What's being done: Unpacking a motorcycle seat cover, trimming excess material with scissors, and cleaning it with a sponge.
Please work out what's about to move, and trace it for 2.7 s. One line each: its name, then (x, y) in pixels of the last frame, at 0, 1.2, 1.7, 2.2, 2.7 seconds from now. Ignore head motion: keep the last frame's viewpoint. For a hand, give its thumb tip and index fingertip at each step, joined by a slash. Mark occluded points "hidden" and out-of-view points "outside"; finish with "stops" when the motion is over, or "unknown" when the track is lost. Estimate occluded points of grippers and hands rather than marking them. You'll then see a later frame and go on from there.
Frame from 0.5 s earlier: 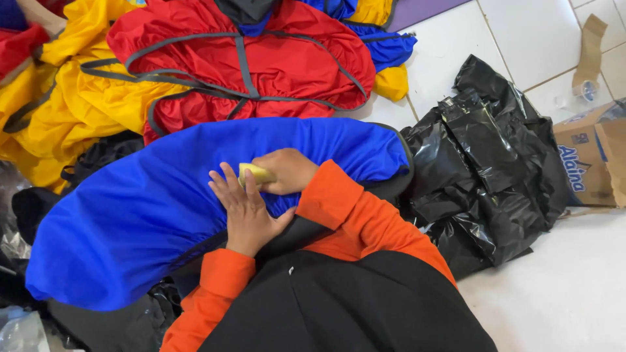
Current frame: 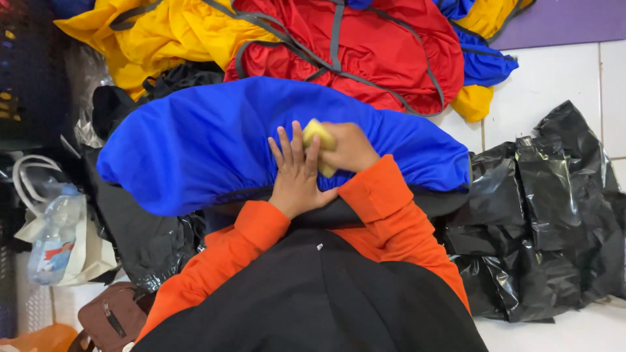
yellow sponge: (319, 143) (344, 112) (345, 108) (340, 114) (334, 126)
left hand: (341, 191)/(318, 136) (343, 193)/(325, 147) (353, 188)/(332, 144) (341, 196)/(324, 154) (325, 195)/(314, 154)
right hand: (313, 144)/(321, 129) (339, 106)/(355, 108) (340, 102)/(355, 107) (336, 107)/(353, 114) (329, 121)/(346, 117)

